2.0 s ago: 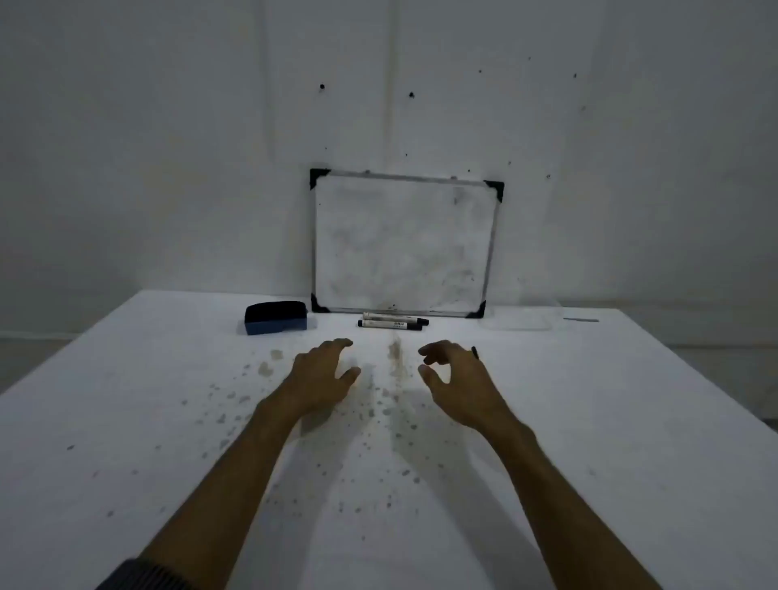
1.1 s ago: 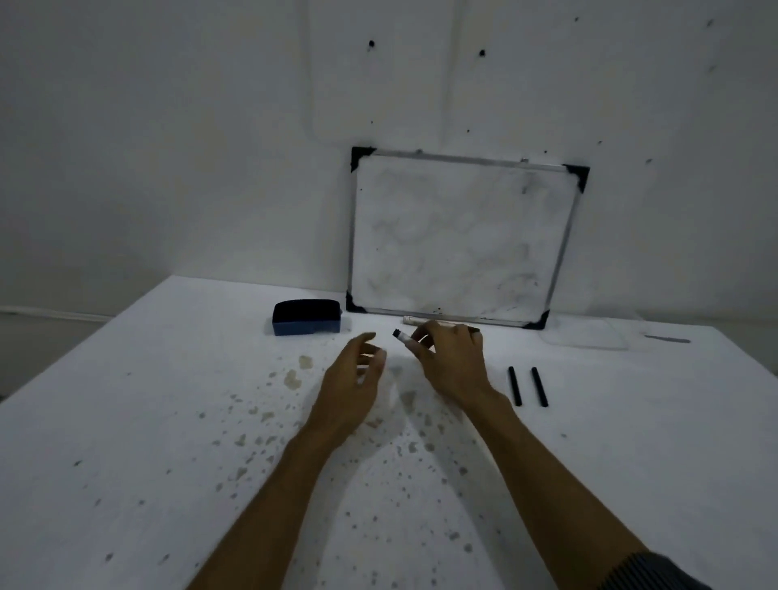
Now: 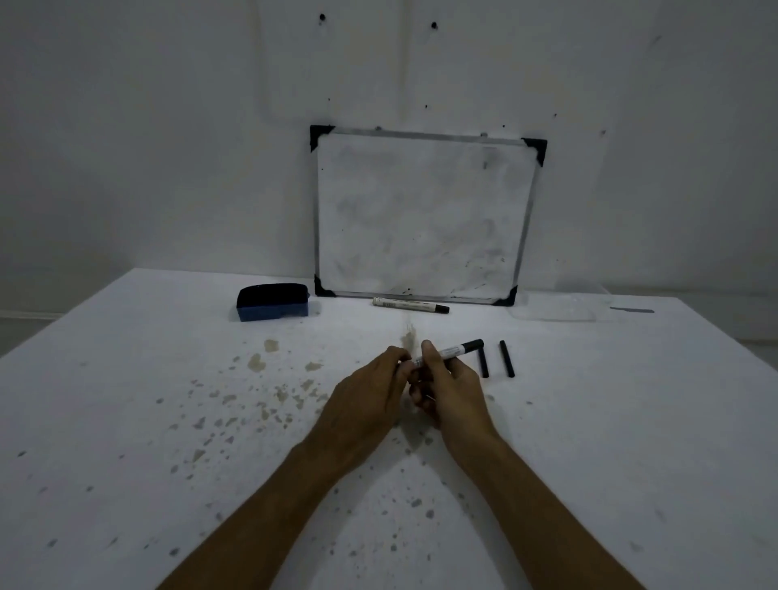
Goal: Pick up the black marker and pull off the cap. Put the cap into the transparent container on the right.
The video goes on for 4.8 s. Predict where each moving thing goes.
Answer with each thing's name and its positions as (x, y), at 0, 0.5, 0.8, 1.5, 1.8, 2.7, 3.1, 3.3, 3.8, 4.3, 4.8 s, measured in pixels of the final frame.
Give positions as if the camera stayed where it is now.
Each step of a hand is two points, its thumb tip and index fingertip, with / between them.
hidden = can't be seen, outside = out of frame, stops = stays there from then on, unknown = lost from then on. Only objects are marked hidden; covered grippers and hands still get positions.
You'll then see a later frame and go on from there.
white marker with black cap: (447, 354) (449, 344) (451, 352) (458, 349) (458, 348) (433, 343) (468, 340) (470, 342) (424, 371) (439, 381) (439, 381)
black marker end cap: hidden hidden hidden (349, 361) (364, 379) stops
black ink cartridge: hidden hidden hidden hidden hidden (383, 377) (409, 366) (405, 369) (396, 358) (507, 369) (604, 316)
left hand: (406, 362)/(409, 364) (399, 337)/(404, 384) (409, 364)/(407, 378) (351, 359)/(339, 358) (367, 348)/(361, 334) (384, 349)/(419, 352) (404, 361)/(421, 363) (388, 363)/(405, 362) (383, 358)/(391, 359) (500, 356)/(503, 368) (578, 361)/(559, 339)
right hand: (427, 343)/(410, 366) (429, 335)/(417, 361) (429, 340)/(415, 365) (441, 337)/(425, 347) (442, 336)/(431, 349) (405, 345)/(406, 350) (449, 331)/(435, 350) (457, 334)/(440, 351) (422, 377)/(430, 366) (523, 379)/(523, 373) (624, 326)/(624, 323)

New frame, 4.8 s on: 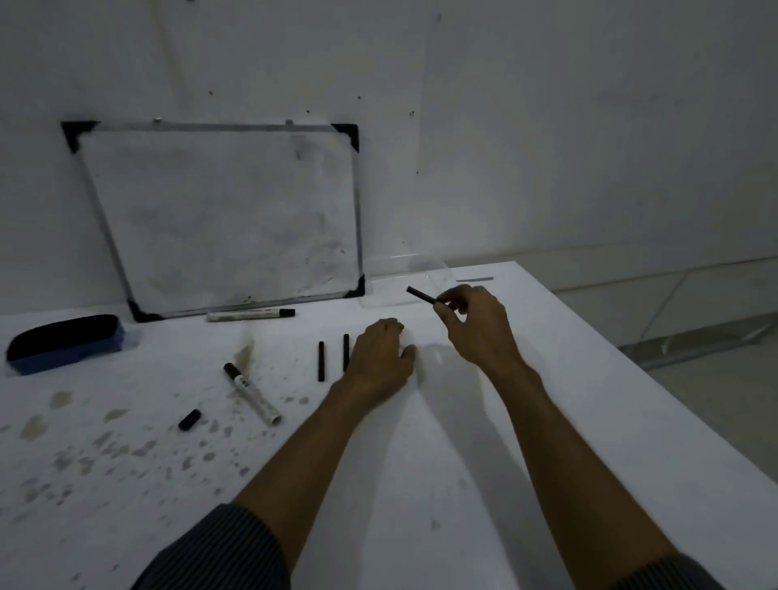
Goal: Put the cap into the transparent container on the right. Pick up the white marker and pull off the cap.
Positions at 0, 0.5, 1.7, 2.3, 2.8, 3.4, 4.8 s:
white marker with black cap: (252, 393) (252, 393) hidden (257, 410) (247, 314) (211, 438) (147, 415)
black ink cartridge: (425, 297) (399, 279) (395, 288) stops
black ink cartridge: (321, 361) (321, 361) (321, 361) (290, 347) (329, 316) (286, 357) hidden
left hand: (412, 344)/(398, 323) (412, 345)/(397, 323) (269, 399)/(271, 380) (254, 423)/(269, 392) (252, 321)/(254, 303) (227, 401)/(244, 399) (157, 374)/(175, 361)
right hand: (440, 305)/(442, 301) (410, 279)/(411, 274) (323, 370)/(333, 361) (293, 357)/(301, 361) (328, 337)/(314, 344) (282, 352)/(280, 354) (223, 398)/(215, 375)

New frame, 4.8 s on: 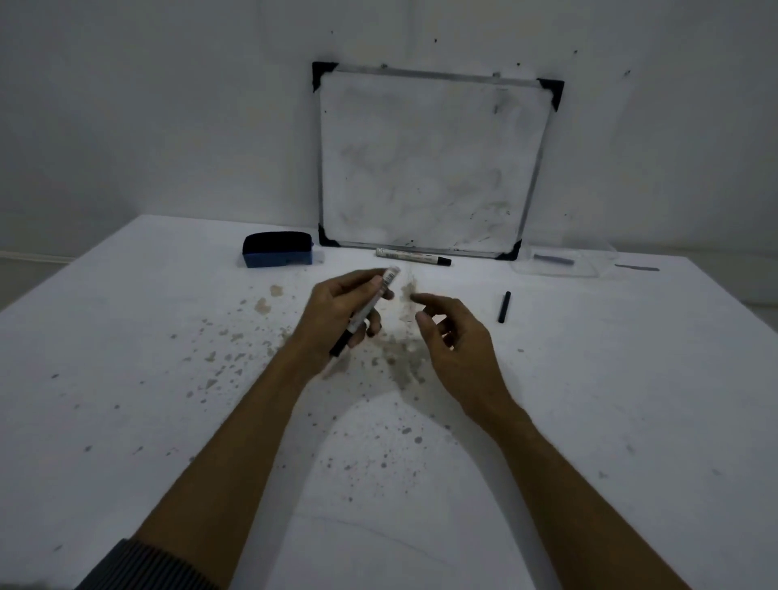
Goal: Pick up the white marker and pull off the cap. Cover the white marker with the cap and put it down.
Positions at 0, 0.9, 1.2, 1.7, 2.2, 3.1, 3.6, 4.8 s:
white marker with black cap: (363, 313) (366, 319) (389, 335) (390, 323) (383, 328) (328, 283) (317, 288) (325, 291)
left hand: (378, 281)/(392, 274) (377, 287)/(387, 286) (409, 308)/(414, 301) (406, 308)/(409, 301) (395, 304)/(404, 317) (261, 306)/(246, 284) (260, 311)/(252, 295) (406, 267)/(405, 265)
right hand: (424, 314)/(418, 294) (426, 290)/(415, 295) (435, 289)/(421, 294) (427, 295)/(419, 291) (417, 292)/(409, 288) (324, 288)/(335, 299) (308, 286)/(325, 306) (440, 288)/(449, 272)

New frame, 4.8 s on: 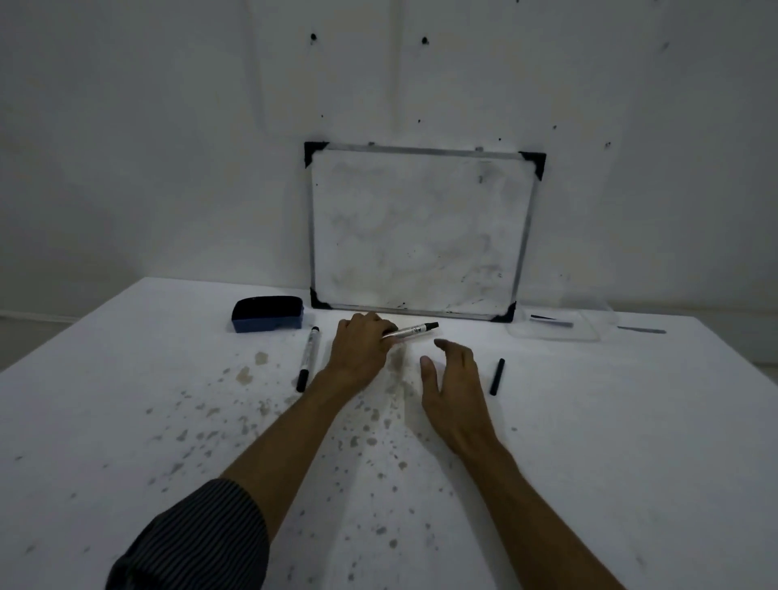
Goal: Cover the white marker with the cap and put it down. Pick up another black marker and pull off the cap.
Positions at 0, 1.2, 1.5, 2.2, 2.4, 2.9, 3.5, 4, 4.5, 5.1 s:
white marker with worn label: (401, 332) (442, 381) (448, 386) (448, 382) (444, 373) (460, 385) (461, 380) (415, 396) (462, 377) (491, 372)
black and white marker end cap: hidden hidden hidden hidden hidden (376, 388) hidden hidden hidden (389, 415)
black ink cartridge: hidden hidden hidden hidden hidden hidden hidden hidden (388, 404) (383, 385)
left hand: (393, 333)/(394, 329) (398, 385)/(403, 390) (404, 387)/(399, 417) (398, 388)/(398, 419) (377, 358)/(372, 408) (377, 387)/(379, 379) (389, 380)/(420, 388) (386, 386)/(426, 388) (388, 383)/(422, 395) (386, 386)/(397, 369)
right hand: (425, 358)/(436, 340) (426, 371)/(414, 387) (429, 371)/(418, 396) (422, 369)/(417, 389) (424, 367)/(416, 379) (442, 367)/(429, 386) (441, 366)/(433, 382) (375, 398)/(387, 401) (426, 372)/(431, 378) (466, 369)/(468, 368)

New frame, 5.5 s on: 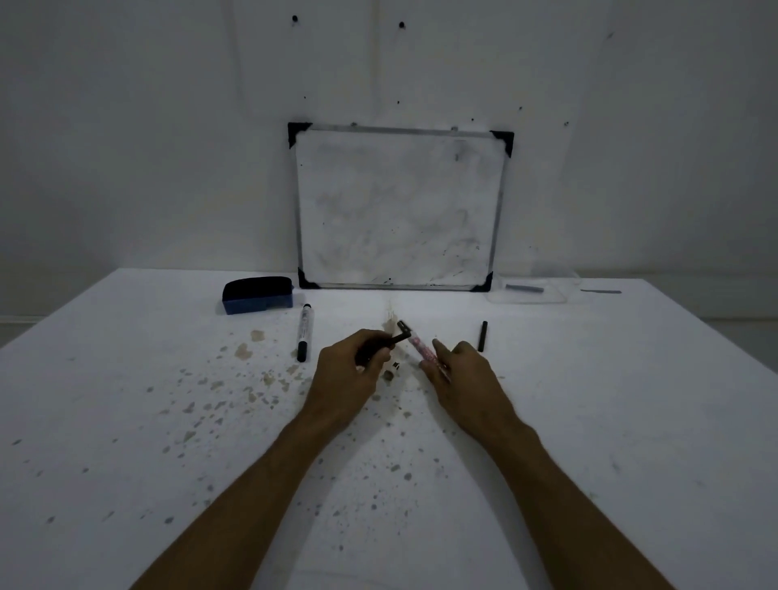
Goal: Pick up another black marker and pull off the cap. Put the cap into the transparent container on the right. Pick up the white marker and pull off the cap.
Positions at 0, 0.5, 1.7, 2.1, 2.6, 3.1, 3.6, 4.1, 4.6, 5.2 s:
white marker with worn label: (424, 350) (441, 378) (441, 378) (441, 378) (437, 376) (454, 322) (378, 379) (384, 378) (384, 372) (364, 357)
black and white marker end cap: (391, 371) (391, 371) (391, 371) (391, 371) (391, 371) (391, 371) (391, 371) hidden hidden (419, 366)
black ink cartridge: (483, 336) (483, 336) (483, 336) (483, 336) (482, 334) (492, 306) (442, 331) (435, 340) hidden hidden
black ink cartridge: (384, 344) (441, 329) (521, 286) stops
left hand: (384, 346)/(386, 332) (439, 334)/(439, 322) (534, 263)/(533, 260) (505, 323)/(504, 318) (439, 373)/(446, 343) (464, 321)/(463, 311) (404, 347)/(407, 356) (406, 355)/(413, 352) (402, 342)/(407, 365) (374, 325)/(390, 333)
right hand: (425, 357)/(433, 339) (492, 348)/(494, 345) (565, 322)/(575, 310) (548, 342)/(545, 334) (480, 341)/(492, 346) (512, 319)/(512, 317) (459, 326)/(450, 330) (452, 330)/(450, 328) (430, 333)/(420, 324) (403, 362)/(402, 352)

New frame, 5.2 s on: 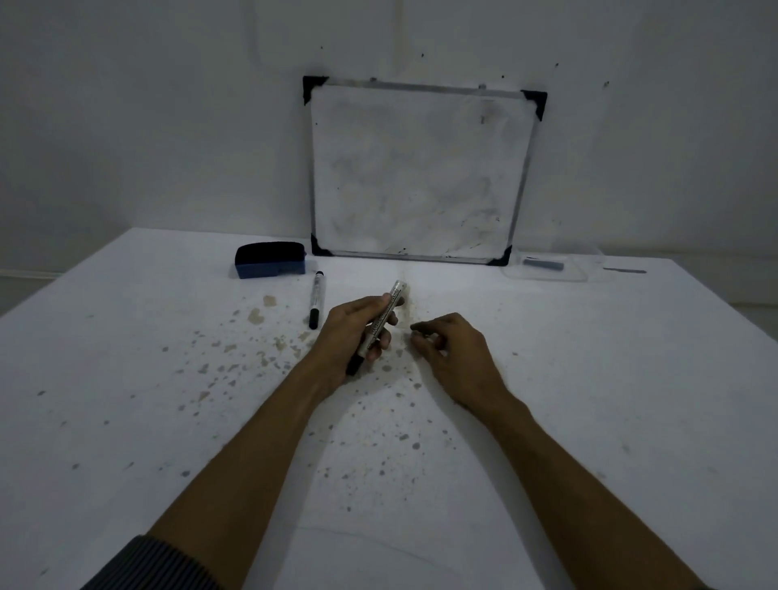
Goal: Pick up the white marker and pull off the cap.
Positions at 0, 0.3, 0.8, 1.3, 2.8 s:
white marker with worn label: (377, 327) (391, 342) (407, 340) (397, 347) (330, 296)
black and white marker end cap: (432, 338) (454, 313) (448, 314) (436, 316) hidden
left hand: (388, 295)/(404, 304) (413, 316)/(421, 319) (428, 327)/(431, 319) (414, 320)/(427, 332) (278, 323)/(271, 308)
right hand: (415, 333)/(414, 324) (466, 305)/(457, 300) (454, 306)/(444, 305) (447, 311)/(437, 304) (327, 299)/(335, 309)

